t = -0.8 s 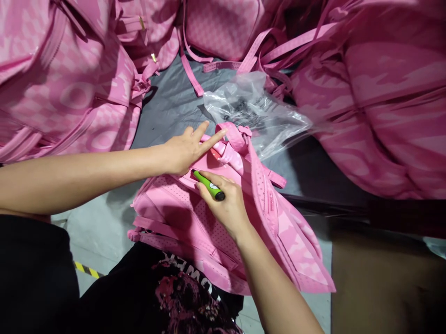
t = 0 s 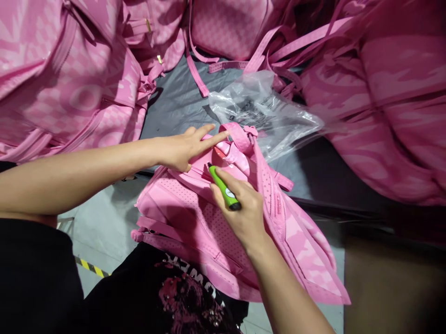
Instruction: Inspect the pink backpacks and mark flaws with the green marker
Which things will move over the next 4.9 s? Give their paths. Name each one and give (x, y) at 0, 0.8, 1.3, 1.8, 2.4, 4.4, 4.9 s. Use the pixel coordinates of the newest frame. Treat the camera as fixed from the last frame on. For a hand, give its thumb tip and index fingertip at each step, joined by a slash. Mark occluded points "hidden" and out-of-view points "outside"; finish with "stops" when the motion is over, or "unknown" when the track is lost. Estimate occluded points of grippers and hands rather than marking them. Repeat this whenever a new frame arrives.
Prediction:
green marker pen: (224, 187) (216, 136) (214, 131) (216, 132) (204, 173) (345, 156) (298, 215)
pink shark-print backpack: (233, 225) (224, 219) (226, 219) (224, 220) (217, 214) (211, 215) (208, 252)
left hand: (186, 163)/(230, 133) (185, 161)/(205, 122) (185, 161)/(207, 118) (188, 161)/(208, 118) (188, 163)/(206, 126) (247, 117)/(244, 115) (225, 166)/(228, 154)
right hand: (214, 186)/(213, 169) (200, 163)/(204, 134) (195, 164)/(202, 131) (197, 159)/(203, 129) (195, 174)/(191, 167) (290, 151)/(281, 149) (274, 183)/(246, 183)

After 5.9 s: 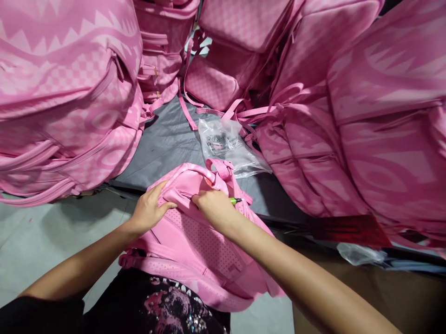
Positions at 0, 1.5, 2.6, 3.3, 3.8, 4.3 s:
green marker pen: (232, 200) (284, 303) hidden hidden outside (257, 213)
pink shark-print backpack: (202, 237) (206, 277) outside outside stops
pink shark-print backpack: (394, 107) (394, 107) outside hidden (189, 209) (204, 213)
left hand: (172, 202)/(168, 182) (184, 216)/(191, 211) (297, 5)/outside unknown
right hand: (198, 201)/(196, 204) (255, 310)/(244, 280) (438, 165)/outside unknown

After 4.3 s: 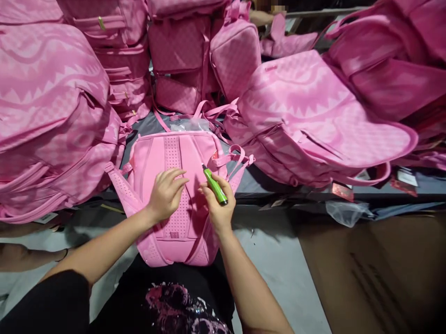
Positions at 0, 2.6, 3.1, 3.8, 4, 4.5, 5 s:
green marker pen: (215, 186) (267, 167) (236, 207) (237, 198) (240, 190) (230, 187) (230, 190)
pink shark-print backpack: (178, 197) (183, 180) (179, 180) stops
left hand: (182, 186)/(188, 179) (215, 188)/(216, 178) (200, 119)/(190, 126) (213, 185)/(204, 174) (214, 187)/(206, 182) (208, 183)/(205, 184) (208, 182)/(206, 183)
right hand: (209, 189)/(211, 180) (229, 154)/(230, 153) (243, 202)/(230, 197) (228, 190)/(228, 187) (229, 180)/(226, 186) (218, 180)/(218, 185) (217, 182)/(217, 185)

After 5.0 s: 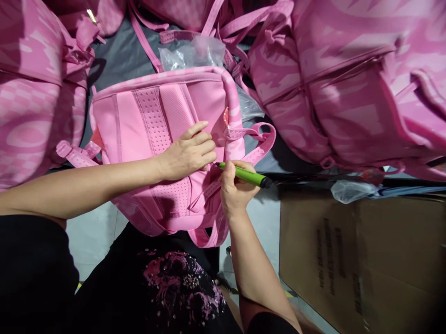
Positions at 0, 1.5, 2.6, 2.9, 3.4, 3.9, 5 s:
green marker pen: (245, 174) (196, 213) (221, 168) (204, 162) (200, 168) (199, 171) (195, 173)
pink shark-print backpack: (167, 150) (177, 200) (183, 190) (178, 192) (176, 190) (174, 189) (181, 203)
left hand: (212, 158)/(208, 157) (182, 149)/(212, 103) (182, 142)/(203, 109) (183, 138)/(201, 109) (183, 140)/(199, 111) (182, 136)/(198, 112) (161, 152)/(183, 101)
right hand: (226, 162)/(225, 164) (181, 201)/(175, 194) (201, 166)/(214, 139) (188, 168)/(186, 161) (185, 173)/(178, 166) stops

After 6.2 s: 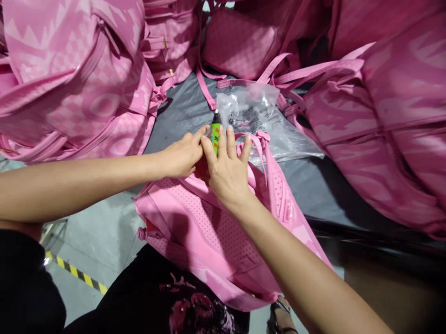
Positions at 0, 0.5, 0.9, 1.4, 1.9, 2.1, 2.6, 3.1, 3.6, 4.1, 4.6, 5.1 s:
green marker pen: (216, 135) (215, 151) (251, 193) (274, 204) (214, 183) (205, 181) (203, 182) (200, 180) (203, 179) (204, 178) (290, 170) (258, 143)
pink shark-print backpack: (223, 227) (225, 227) (224, 227) (214, 223) (216, 222) (215, 222) (216, 223) (217, 226) (218, 227) (215, 223) (214, 223) (216, 215)
left hand: (193, 164)/(208, 140) (192, 163)/(214, 138) (187, 164)/(212, 132) (184, 160)/(210, 133) (185, 161)/(209, 134) (186, 162)/(211, 133) (186, 161)/(209, 135) stops
right hand: (203, 163)/(199, 138) (211, 162)/(208, 137) (232, 189)/(240, 160) (248, 193)/(244, 169) (209, 185)/(197, 174) (199, 184)/(189, 173) (195, 180)/(190, 171) (195, 179)/(190, 171) (195, 179)/(189, 171) (193, 177)/(186, 169) (295, 172)/(287, 160) (251, 145)/(256, 139)

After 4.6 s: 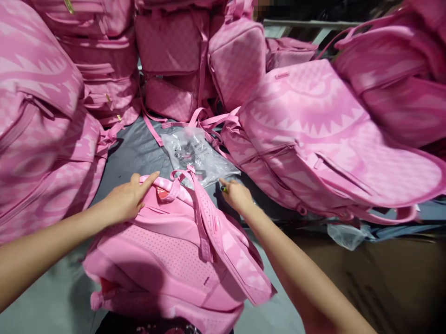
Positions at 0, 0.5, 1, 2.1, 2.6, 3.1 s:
green marker pen: (225, 188) (202, 170) hidden (182, 220) (151, 214) (157, 212)
pink shark-print backpack: (174, 255) (176, 246) (174, 252) (170, 267) (162, 266) (159, 267)
small black and pink card: hidden hidden (217, 191) (154, 217) hidden hidden
small black and pink card: hidden hidden (217, 191) (154, 217) hidden hidden
left hand: (141, 199)/(157, 174) (140, 199)/(157, 173) (146, 199)/(158, 171) (143, 229)/(128, 188) (142, 231)/(123, 192) (145, 230)/(124, 192)
right hand: (228, 189)/(222, 181) (197, 172)/(199, 167) (230, 188)/(218, 180) (165, 219)/(162, 220) (142, 221)/(144, 217) (149, 219)/(149, 216)

